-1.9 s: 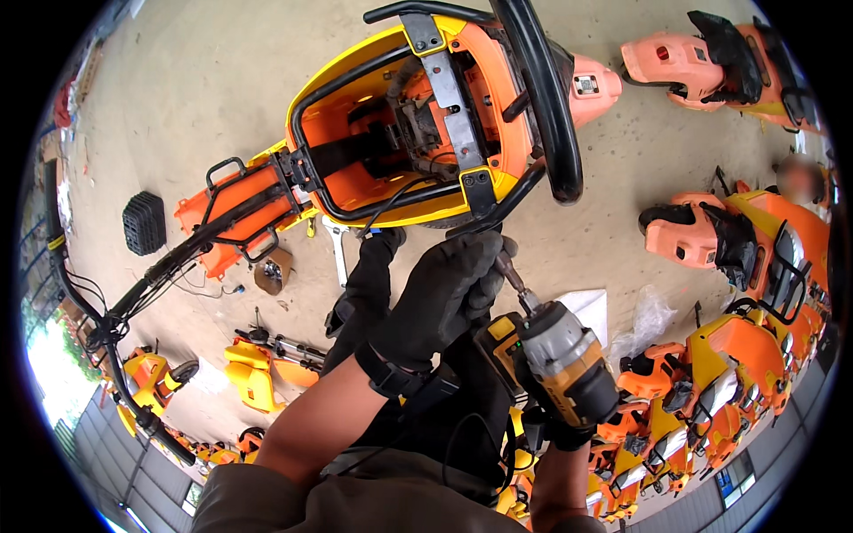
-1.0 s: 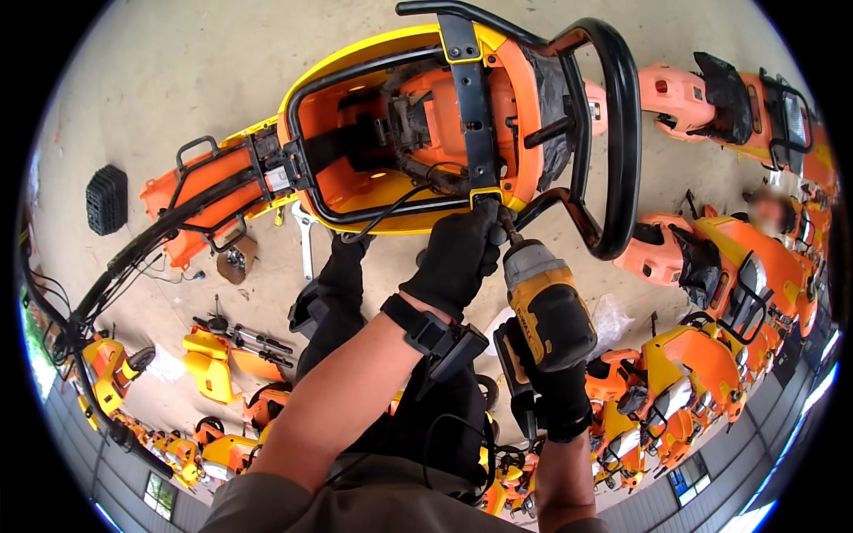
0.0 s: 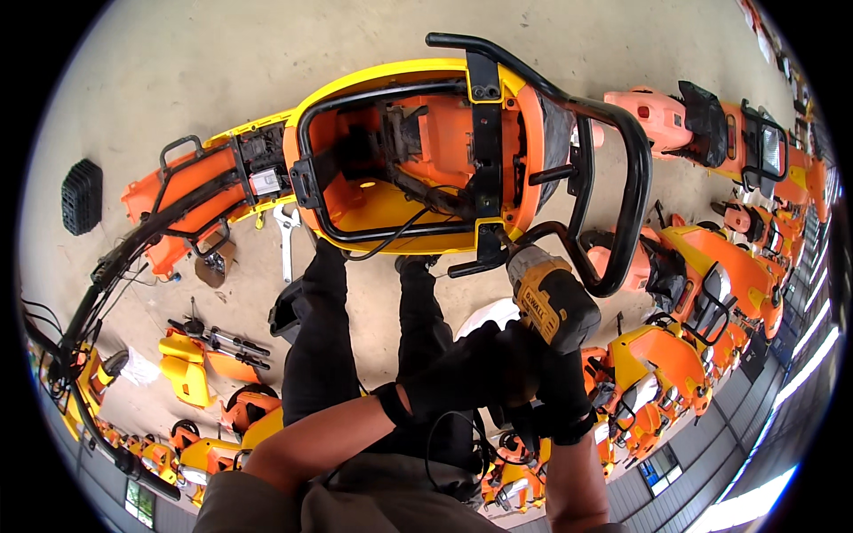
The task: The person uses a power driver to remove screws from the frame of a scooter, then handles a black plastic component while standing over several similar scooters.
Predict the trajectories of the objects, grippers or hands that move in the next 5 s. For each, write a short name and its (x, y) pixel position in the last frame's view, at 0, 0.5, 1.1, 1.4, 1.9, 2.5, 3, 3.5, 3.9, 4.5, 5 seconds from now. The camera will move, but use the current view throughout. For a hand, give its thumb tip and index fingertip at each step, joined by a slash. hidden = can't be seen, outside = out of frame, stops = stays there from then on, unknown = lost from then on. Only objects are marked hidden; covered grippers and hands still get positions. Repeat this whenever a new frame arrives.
left hand: (521, 393)/(521, 360) (517, 378)/(525, 353) (514, 375)/(523, 347) (527, 377)/(517, 364) (528, 379)/(520, 363) (527, 372)/(529, 351) (536, 375)/(539, 341) stops
right hand: (511, 334)/(527, 311) (513, 335)/(527, 310) (506, 332)/(525, 309) (512, 334)/(534, 295) (508, 330)/(527, 310) (512, 332)/(535, 291) (512, 331)/(531, 304) stops

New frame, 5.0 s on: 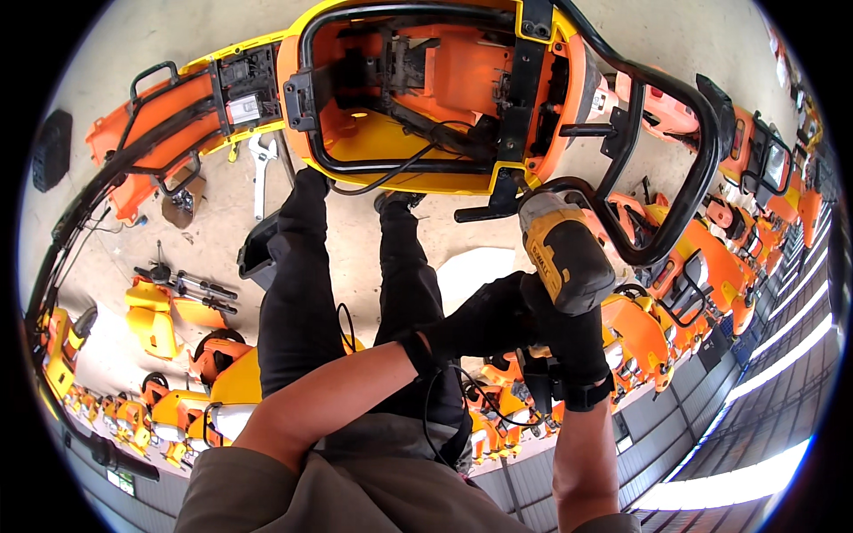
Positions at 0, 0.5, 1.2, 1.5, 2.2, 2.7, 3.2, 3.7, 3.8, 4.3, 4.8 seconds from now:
yellow and black cordless impact driver: (565, 253) (561, 252) (557, 265) (548, 286) (516, 329) (514, 328) (513, 328) (509, 332) (508, 333) (519, 330) (587, 203)
left hand: (546, 331)/(547, 296) (545, 331)/(552, 296) (506, 183)/(520, 205) (513, 193)/(525, 190) (487, 190)/(501, 187) (495, 207)/(508, 192) (492, 203)/(501, 203) (492, 217)/(487, 227) (490, 220)/(487, 233) (492, 201)/(502, 208) (547, 72)/(569, 86)
right hand: (523, 289)/(542, 263) (530, 288)/(543, 259) (530, 305)/(534, 281) (518, 311)/(526, 293) (507, 312)/(489, 292) (504, 316)/(488, 295) (500, 322)/(487, 299) (495, 319)/(489, 294) (495, 323)/(487, 296) (483, 333)/(486, 299) (511, 238)/(527, 210)

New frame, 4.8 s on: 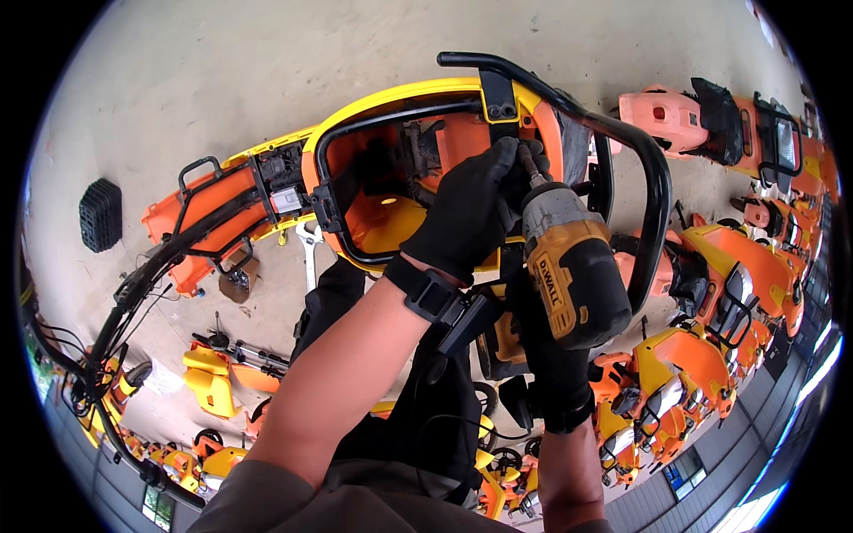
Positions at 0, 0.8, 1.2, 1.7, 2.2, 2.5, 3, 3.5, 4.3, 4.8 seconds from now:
yellow and black cordless impact driver: (573, 264) (602, 190) (603, 152) (606, 149) (601, 143) (596, 135) (589, 127) (586, 124) (578, 120) (582, 127)
left hand: (511, 152)/(537, 156) (541, 155)/(531, 141) (542, 244)/(554, 229) (567, 288)/(554, 249) (568, 286)/(550, 250) (569, 278)/(552, 242) (565, 268)/(553, 242) (562, 264)/(547, 249) (559, 266)/(541, 241) (555, 269)/(541, 240)
right hand: (512, 307)/(524, 279) (539, 236)/(548, 219) (546, 224)/(542, 193) (559, 226)/(550, 208) (550, 221)/(544, 201) (550, 208)/(545, 191) (545, 206)/(543, 189) (542, 206)/(539, 195) (527, 190)/(524, 194) (534, 215)/(527, 203)

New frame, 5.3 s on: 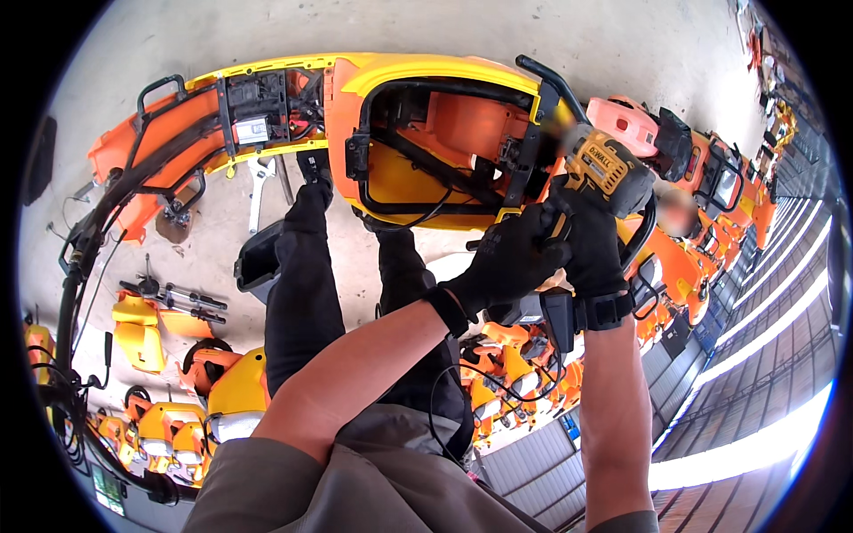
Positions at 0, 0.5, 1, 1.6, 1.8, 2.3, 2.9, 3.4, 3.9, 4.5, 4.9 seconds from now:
yellow and black cordless impact driver: (606, 171) (607, 171) (605, 181) (575, 297) (565, 306) (548, 325) (538, 276) (540, 272) (541, 274) stops
left hand: (559, 247)/(553, 226) (563, 247)/(561, 225) (576, 138)/(576, 138) (552, 220)/(563, 231) (535, 241)/(545, 249) (528, 276)/(537, 281) (519, 242)/(523, 229) (519, 235)/(524, 231) (511, 218)/(518, 236) (489, 311)/(489, 298) (488, 330)/(493, 303)
right hand: (557, 199)/(555, 187) (557, 215)/(555, 196) (552, 217)/(549, 205) (533, 306)/(530, 290) (532, 314)/(527, 303) (519, 331)/(518, 318) (502, 296)/(516, 276) (506, 296)/(516, 277) (500, 292)/(499, 284) (496, 293)/(499, 276) (496, 294)/(499, 284)

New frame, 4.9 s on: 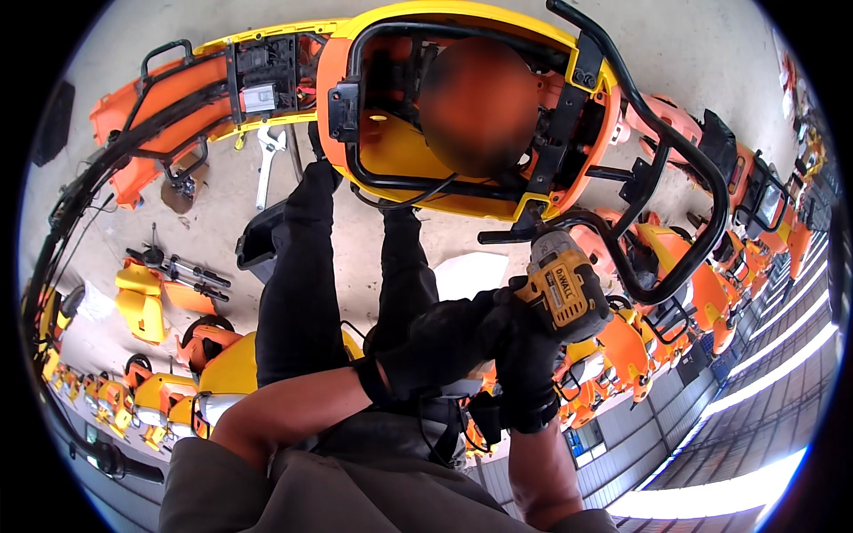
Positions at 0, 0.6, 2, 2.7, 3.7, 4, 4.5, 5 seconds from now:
yellow and black cordless impact driver: (566, 285) (567, 290) (534, 309) (499, 285) (442, 330) (392, 325) (360, 321) (322, 280)
left hand: (496, 344)/(506, 310) (496, 236)/(508, 247) (513, 224)/(512, 218) (539, 221)/(529, 215) (373, 305)/(381, 295) (314, 302)/(320, 302) (264, 298)/(275, 295) (256, 269)/(276, 265)
right hand: (510, 299)/(516, 286) (510, 307)/(517, 288) (492, 318)/(505, 299) (510, 268)/(498, 249) (443, 330)/(432, 300) (390, 330)/(379, 297) (350, 301)/(343, 291) (320, 266)/(313, 250)

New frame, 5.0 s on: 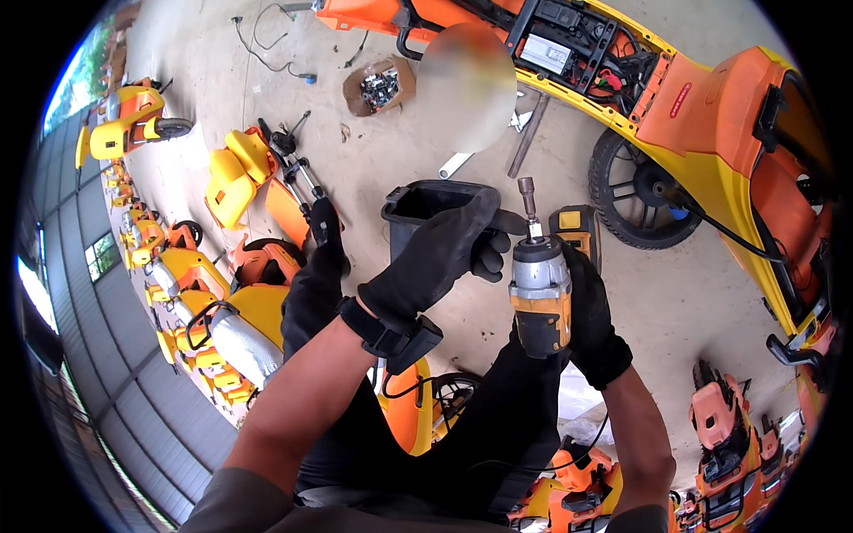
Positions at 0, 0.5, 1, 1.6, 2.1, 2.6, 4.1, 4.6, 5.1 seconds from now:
yellow and black cordless impact driver: (540, 296) (589, 195) (600, 181) (615, 199) (606, 199) (608, 184) (543, 505) outside outside
left hand: (489, 210)/(510, 229) (413, 144)/(413, 154) (368, 92)/(367, 95) (390, 99)/(391, 94) (396, 101)/(394, 99) (370, 86)/(375, 91) (259, 299)/(276, 286) (226, 365)/(262, 338) unknown
right hand: (558, 275)/(550, 250) (576, 206)/(581, 193) (578, 171)/(590, 159) (586, 179)/(604, 168) (577, 175)/(598, 163) (577, 179)/(593, 166) (498, 471)/(541, 442) outside outside

